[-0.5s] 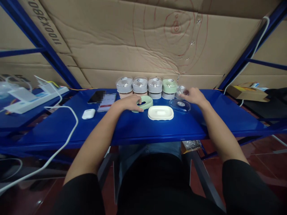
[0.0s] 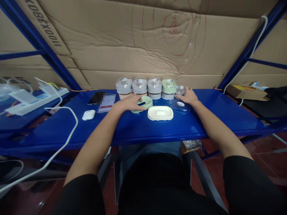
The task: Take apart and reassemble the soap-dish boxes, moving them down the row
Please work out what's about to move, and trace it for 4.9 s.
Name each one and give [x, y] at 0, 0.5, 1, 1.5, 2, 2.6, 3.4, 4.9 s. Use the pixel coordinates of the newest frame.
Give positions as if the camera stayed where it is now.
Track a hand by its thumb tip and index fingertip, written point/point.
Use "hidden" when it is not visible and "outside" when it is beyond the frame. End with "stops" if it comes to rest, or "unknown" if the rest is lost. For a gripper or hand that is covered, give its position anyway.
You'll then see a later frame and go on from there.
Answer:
green soap dish: [143, 104] [147, 100] [164, 112] [161, 112] [159, 111] [159, 111] [208, 101] [192, 91]
grey soap dish: [180, 91] [180, 91] [180, 91] [180, 91] [180, 91] [180, 91] [180, 91] [174, 110]
clear plastic lid: [179, 106] [179, 105] [178, 104] [162, 106] [160, 109] [160, 109] [209, 98] [192, 89]
clear plastic lid: hidden hidden hidden hidden hidden hidden [181, 90] [174, 108]
left hand: [146, 110]/[143, 102] [146, 108]/[145, 100] [160, 122]/[164, 113] [154, 123]/[158, 99] unknown

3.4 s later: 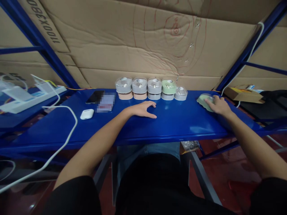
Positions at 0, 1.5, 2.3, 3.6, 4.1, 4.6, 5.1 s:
green soap dish: [207, 102] [193, 92] stops
grey soap dish: [181, 93] [175, 111] [154, 109] [157, 109] [158, 115] [158, 116] [157, 113]
clear plastic lid: [208, 100] [191, 90] hidden hidden hidden hidden hidden
clear plastic lid: [181, 91] [174, 108] [178, 101] [177, 105] [176, 102] [162, 105] [156, 111]
cream soap dish base: hidden [181, 121] [158, 117] [158, 117] [158, 117] [158, 117] [162, 123]
left hand: [156, 118]/[156, 109] [157, 119]/[159, 102] [158, 119]/[155, 107] [153, 117]/[151, 108] [154, 126]/[157, 117] [154, 125]/[155, 107] [155, 125]/[149, 99]
right hand: [205, 101]/[212, 97] [169, 117]/[168, 102] [171, 106]/[173, 97] [172, 112]/[175, 101] [171, 110]/[173, 98] [159, 114]/[156, 98] [154, 121]/[149, 104]

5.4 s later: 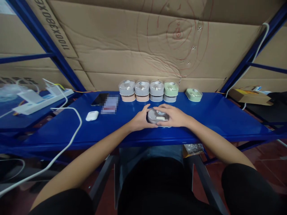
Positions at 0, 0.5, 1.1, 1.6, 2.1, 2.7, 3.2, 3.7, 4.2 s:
grey soap dish: [158, 116] [187, 109] [183, 94] stops
green soap dish: [171, 89] [171, 89] [171, 89] [170, 88] [172, 86] [159, 116] [157, 111] [140, 106] [158, 116]
clear plastic lid: [158, 114] [187, 107] [183, 92] hidden hidden hidden hidden hidden hidden
clear plastic lid: hidden hidden hidden [170, 86] [173, 83] [160, 113] [176, 107] [173, 108] [178, 101]
left hand: [158, 127]/[152, 103] [157, 123]/[153, 106] [157, 122]/[154, 110] [156, 122]/[155, 112] [155, 116]/[150, 103] [159, 128]/[153, 103] [156, 117]/[156, 114] [143, 113]/[138, 107] [154, 126]/[155, 118]
right hand: [156, 125]/[151, 109] [183, 113]/[190, 106] [183, 97]/[184, 93] [162, 95]/[171, 84] [173, 94]/[173, 81] [160, 123]/[155, 106] [173, 115]/[171, 105] [171, 117]/[171, 104] [171, 109]/[174, 97]

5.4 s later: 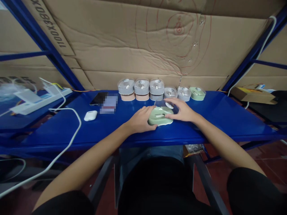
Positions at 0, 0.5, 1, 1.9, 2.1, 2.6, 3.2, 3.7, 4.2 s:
green soap dish: [161, 116] [159, 116] [158, 117] [199, 88] [198, 88] [201, 88] stops
grey soap dish: [170, 93] [170, 93] [170, 93] [170, 93] [170, 93] [170, 95] [163, 114] [161, 115] [144, 105]
clear plastic lid: [165, 106] [160, 113] [160, 114] [199, 85] [198, 85] hidden hidden hidden hidden
clear plastic lid: hidden hidden hidden hidden hidden [170, 92] [162, 110] [171, 99] [173, 104]
cream soap dish base: hidden hidden hidden hidden hidden hidden [168, 123] [161, 122] [161, 122]
left hand: [156, 126]/[157, 108] [158, 129]/[154, 103] [158, 128]/[157, 109] [154, 117]/[150, 104] [154, 118]/[150, 105] [153, 119]/[151, 107] [158, 125]/[153, 103] [157, 124]/[158, 118] [146, 110]/[142, 108]
right hand: [165, 117]/[161, 101] [161, 125]/[152, 109] [161, 127]/[153, 108] [193, 87]/[204, 83] [194, 86]/[206, 84] [164, 106]/[165, 94] [161, 120]/[158, 103] [166, 107]/[168, 94] [168, 111]/[170, 100]

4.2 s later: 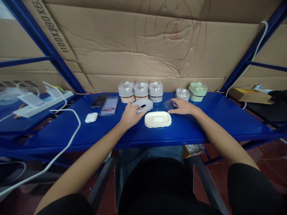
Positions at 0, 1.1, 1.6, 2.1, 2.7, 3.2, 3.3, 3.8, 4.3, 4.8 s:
grey soap dish: [142, 106] [156, 117] [156, 117] [157, 115] [182, 90] stops
grey soap dish: [156, 89] [156, 89] [156, 89] [156, 89] [156, 89] [156, 89] [154, 89] [164, 86] [155, 113] [156, 116]
clear plastic lid: [171, 105] [157, 115] [157, 115] [158, 112] [182, 87] hidden hidden hidden hidden hidden
clear plastic lid: hidden hidden hidden hidden hidden hidden [155, 86] [165, 83] [155, 110] [166, 102]
left hand: [145, 111]/[141, 109] [156, 129]/[151, 104] [155, 128]/[152, 106] [154, 124]/[150, 105] [150, 115]/[147, 106] [150, 116]/[147, 106] [150, 116]/[147, 107] [151, 112]/[145, 102] [155, 123]/[149, 104] [156, 126]/[152, 104]
right hand: [167, 112]/[169, 101] [156, 126]/[148, 109] [158, 127]/[149, 108] [160, 126]/[152, 107] [174, 88]/[186, 84] [157, 99]/[158, 80] [155, 102]/[152, 84] [168, 95]/[167, 82] [161, 125]/[155, 108] [163, 109]/[161, 99]

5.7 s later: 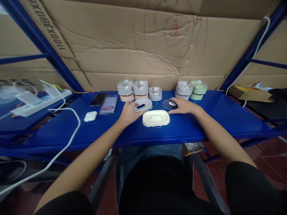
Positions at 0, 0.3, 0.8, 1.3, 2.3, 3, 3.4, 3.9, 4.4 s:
grey soap dish: [143, 106] [150, 102] [157, 116] [156, 114] [169, 102] [169, 93] stops
grey soap dish: [155, 94] [155, 94] [155, 94] [155, 94] [155, 94] [155, 94] [153, 94] [159, 106] [157, 116]
clear plastic lid: [170, 105] [171, 104] [170, 103] [157, 111] [170, 100] [169, 91] hidden hidden hidden
clear plastic lid: hidden hidden hidden hidden hidden [155, 91] [154, 91] [159, 103] [169, 98]
cream soap dish base: [156, 118] [156, 118] [156, 118] [161, 122] hidden hidden hidden hidden hidden
left hand: [144, 112]/[139, 107] [148, 112]/[145, 107] [155, 126]/[155, 115] [155, 125]/[151, 100] [149, 117]/[149, 108] [150, 117]/[149, 111] [150, 117]/[149, 111] [152, 117]/[148, 106] [155, 126]/[157, 111]
right hand: [168, 114]/[168, 102] [168, 112]/[169, 101] [168, 111]/[168, 99] [157, 122]/[150, 106] [167, 109]/[174, 101] [174, 99]/[174, 97] [153, 104]/[154, 92] [153, 107]/[160, 97] [163, 105]/[163, 95]

